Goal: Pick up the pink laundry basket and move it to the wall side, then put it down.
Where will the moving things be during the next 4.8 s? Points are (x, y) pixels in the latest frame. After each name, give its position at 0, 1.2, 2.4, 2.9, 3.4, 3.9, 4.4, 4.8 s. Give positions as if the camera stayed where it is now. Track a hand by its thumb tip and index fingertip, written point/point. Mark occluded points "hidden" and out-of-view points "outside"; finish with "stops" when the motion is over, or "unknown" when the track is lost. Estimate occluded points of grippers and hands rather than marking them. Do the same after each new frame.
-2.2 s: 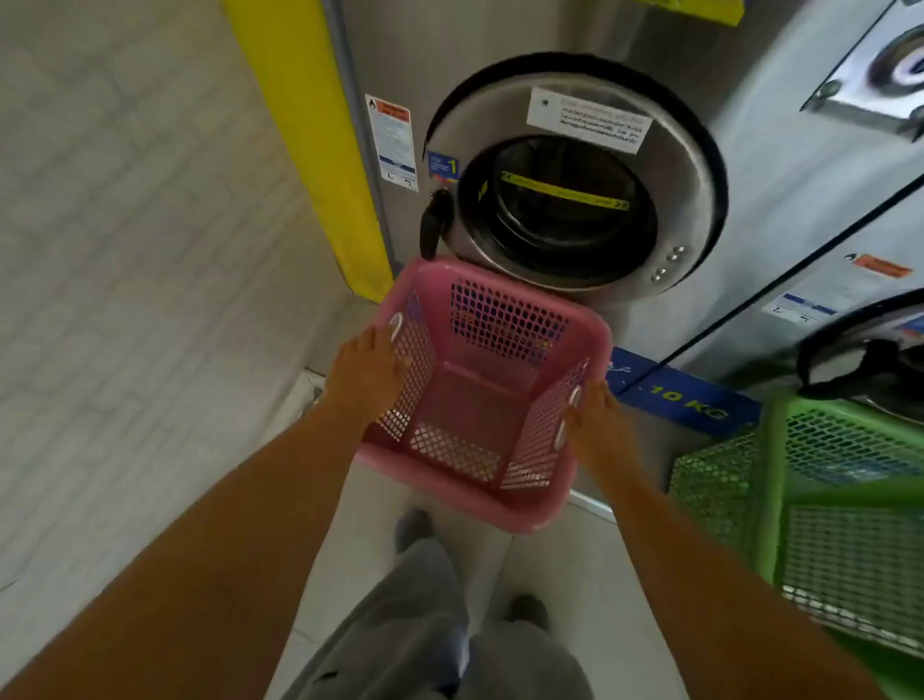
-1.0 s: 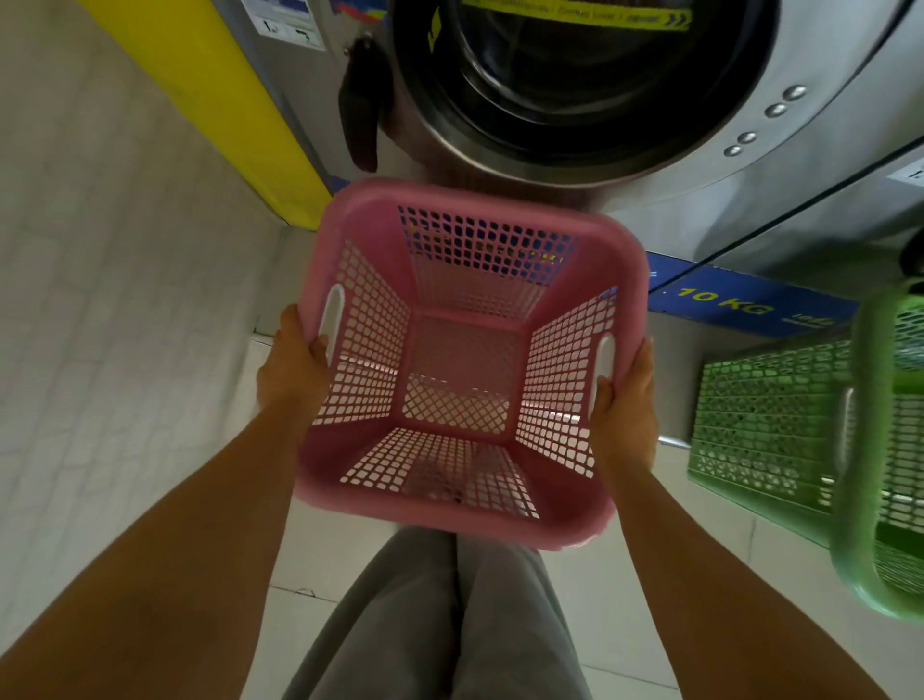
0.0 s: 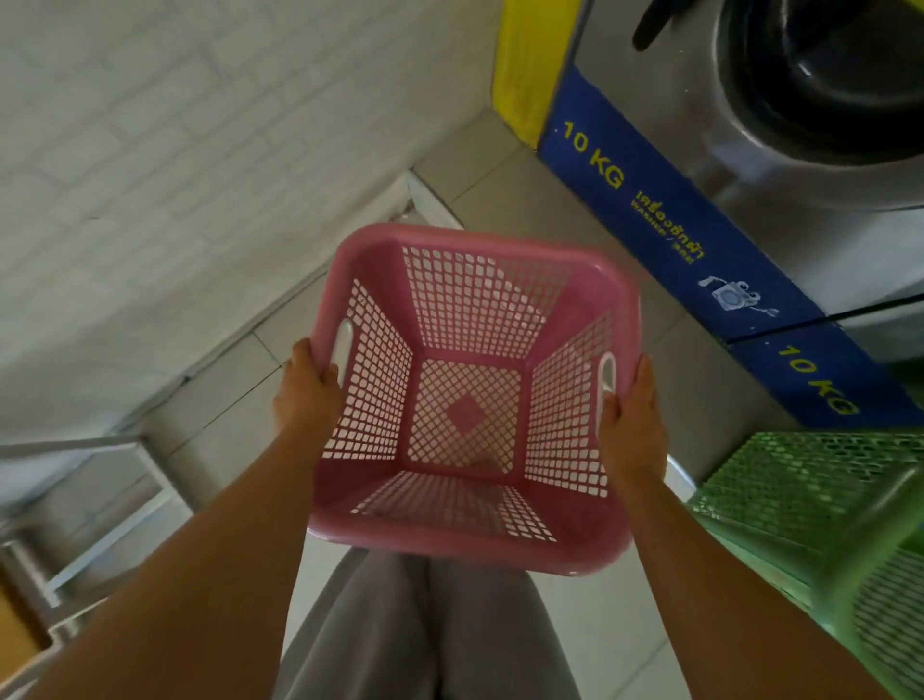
pink laundry basket: (471, 397) (352, 469) (320, 440) stops
green laundry basket: (830, 541) (830, 541) (830, 541) (830, 541) (828, 524) (823, 533) (716, 572) (628, 634)
left hand: (329, 365)/(317, 351) (226, 520)/(189, 500) outside (912, 670)/(871, 598) outside/(913, 494) (891, 549)/(877, 510) (700, 681)/(679, 640) outside
right hand: (609, 390)/(649, 356) (415, 472)/(440, 430) outside outside outside outside outside outside

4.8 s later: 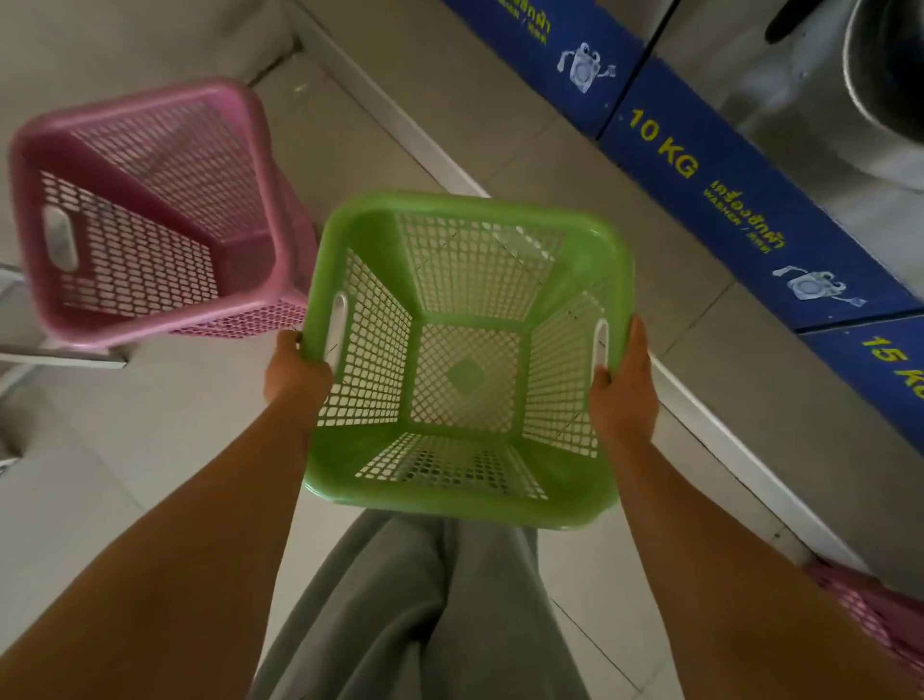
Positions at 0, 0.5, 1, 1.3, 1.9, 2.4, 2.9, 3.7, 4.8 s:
pink laundry basket: (166, 217) (166, 217) (166, 217) (166, 217) (166, 217) (203, 231) (220, 241) (93, 382) outside
green laundry basket: (469, 361) (446, 373) (445, 379) (450, 366) (450, 366) (450, 366) (450, 366) (450, 366) hidden
left hand: (315, 367)/(310, 339) (314, 395)/(305, 373) (343, 410)/(319, 392) (286, 433)/(257, 405) (19, 372)/(0, 357) (32, 248)/(13, 244) (48, 246)/(28, 241) outside outside
right hand: (605, 369)/(644, 317) (549, 371)/(572, 331) (517, 399)/(538, 359) (460, 407)/(482, 368) (232, 337)/(260, 296) (229, 212)/(259, 180) (258, 193)/(281, 162) (90, 322)/(104, 276) outside

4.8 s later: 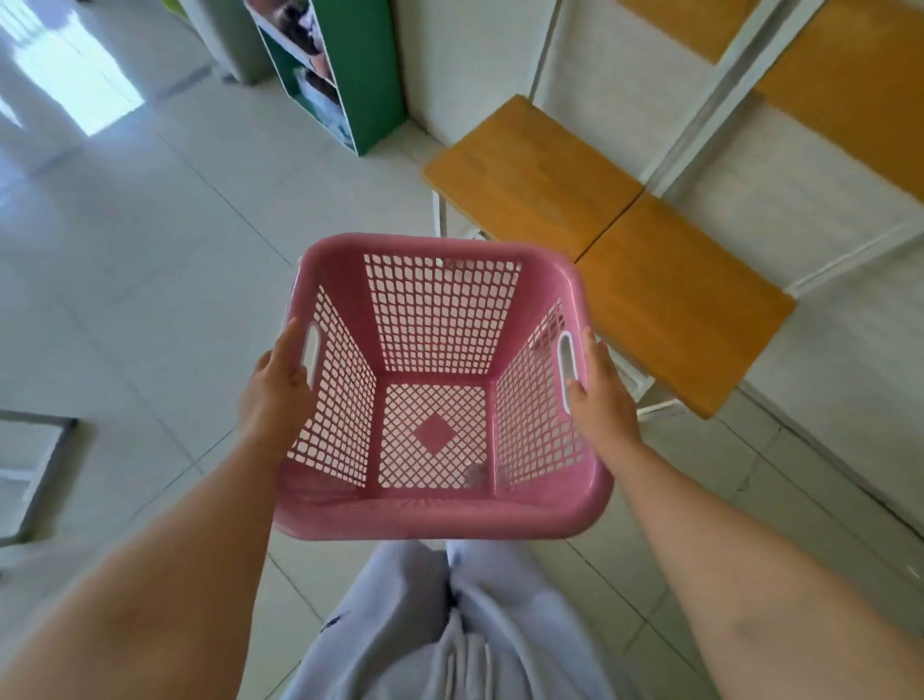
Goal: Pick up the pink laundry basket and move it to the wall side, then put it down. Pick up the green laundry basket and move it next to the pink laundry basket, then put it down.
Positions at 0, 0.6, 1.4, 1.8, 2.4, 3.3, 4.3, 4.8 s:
pink laundry basket: (440, 387) (355, 245) (380, 138) (403, 147) (422, 171) (425, 163) stops
left hand: (295, 371)/(295, 317) (187, 159)/(185, 113) outside outside (348, 34)/(365, 20) (344, 20)/(353, 14) (376, 205)/(409, 212) (529, 378)/(554, 380)
right hand: (573, 375)/(594, 323) (433, 176)/(447, 129) (433, 53)/(459, 23) (439, 74)/(467, 53) (445, 111)/(471, 94) (405, 81)/(433, 79) (307, 358)/(337, 391) (404, 543)/(419, 584)

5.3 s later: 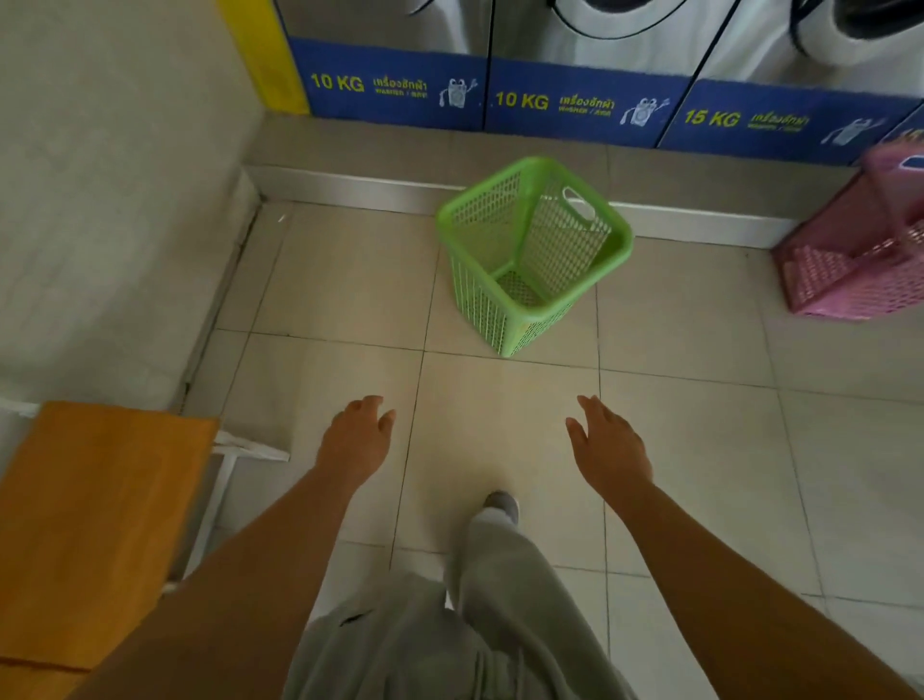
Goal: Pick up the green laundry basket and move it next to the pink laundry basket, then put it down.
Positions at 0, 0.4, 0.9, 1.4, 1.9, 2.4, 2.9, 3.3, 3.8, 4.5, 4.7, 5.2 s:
green laundry basket: (530, 253) (530, 253) (530, 253) (526, 253) (521, 271) (525, 270) (507, 266) (478, 286) (471, 386) outside outside outside
left hand: (389, 410)/(377, 398) (468, 281)/(453, 278) (493, 203)/(472, 203) (510, 218)/(486, 227) (491, 259)/(457, 259) (485, 266)/(456, 259) (473, 269)/(433, 259) (471, 323)/(425, 312) (515, 487)/(467, 509) outside outside unknown
right hand: (573, 420)/(584, 398) (618, 282)/(628, 263) (614, 191)/(618, 179) (607, 175)/(605, 162) (583, 201)/(586, 178) (591, 193)/(591, 171) (578, 164)/(568, 136) (527, 157)/(500, 127) (460, 247)/(418, 232) (359, 649)/(285, 681) outside outside

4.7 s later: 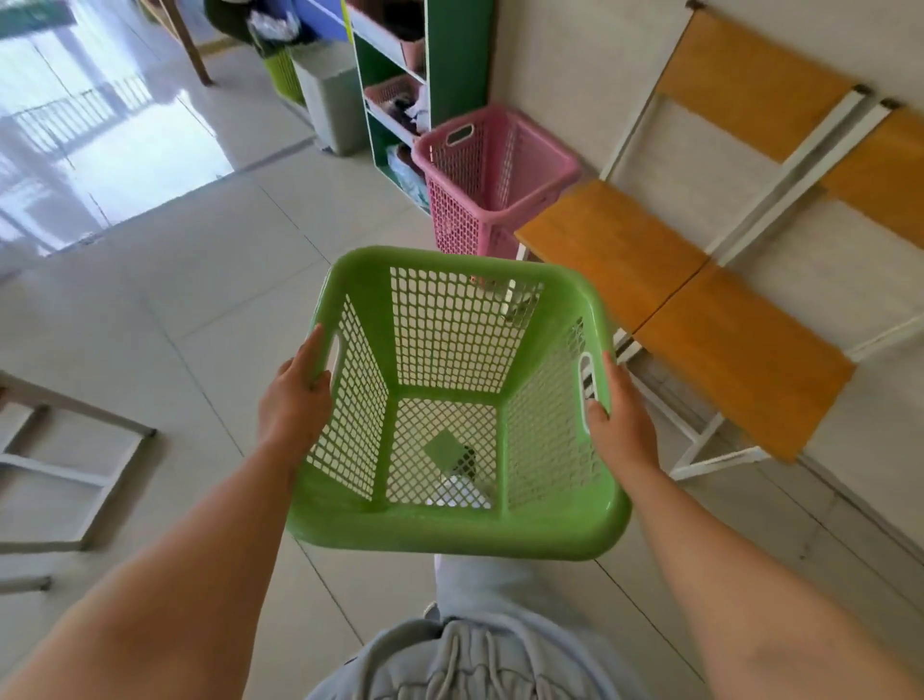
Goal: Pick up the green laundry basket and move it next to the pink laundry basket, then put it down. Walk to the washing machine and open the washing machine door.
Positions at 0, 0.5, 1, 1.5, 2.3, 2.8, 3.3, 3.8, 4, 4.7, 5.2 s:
green laundry basket: (459, 404) (395, 223) (371, 59) outside (506, 84) (503, 134) (496, 147) (496, 147) (496, 147) (496, 147) hidden
left hand: (323, 369)/(320, 322) (274, 197)/(267, 153) (275, 2)/outside outside (460, 45)/(473, 28) (460, 99)/(473, 86) (465, 116)/(479, 94) (500, 77)/(512, 73) (517, 89)/(532, 88) (600, 199)/(608, 214) (746, 329)/(744, 336)
right hand: (594, 397)/(610, 350) (508, 219)/(522, 179) (479, 96)/(506, 59) (537, 47)/(571, 17) (554, 117)/(579, 104) (539, 167)/(563, 154) (522, 156)/(546, 156) (532, 128)/(557, 138) (539, 145)/(566, 158) (559, 281)/(581, 316) (704, 415)/(716, 456)

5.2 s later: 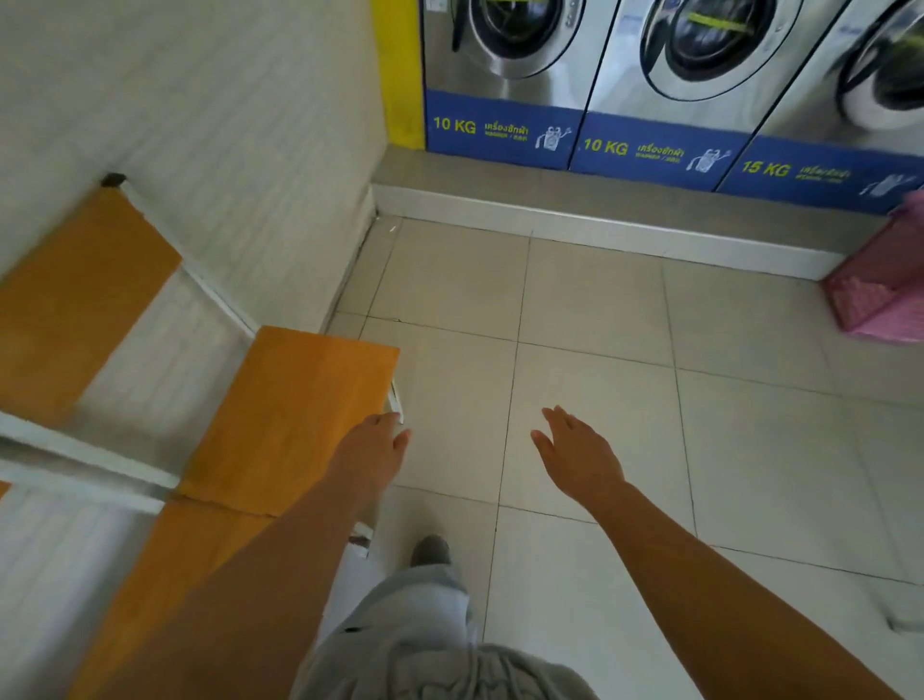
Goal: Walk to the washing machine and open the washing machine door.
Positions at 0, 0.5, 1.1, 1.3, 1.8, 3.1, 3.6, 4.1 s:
round steel washing machine door: (715, 29) (715, 29) (715, 29) (715, 29) (715, 29) (721, 30) (742, 51) (766, 69)
left hand: (405, 430)/(394, 428) (468, 254)/(462, 250) (551, 123)/(544, 124) (570, 89)/(565, 94) (620, 27)/(613, 30) outside (713, 12)/outside (772, 6)/outside
right hand: (538, 430)/(548, 407) (569, 270)/(579, 266) (633, 128)/(639, 130) (647, 95)/(654, 98) (678, 38)/(688, 37) outside outside outside

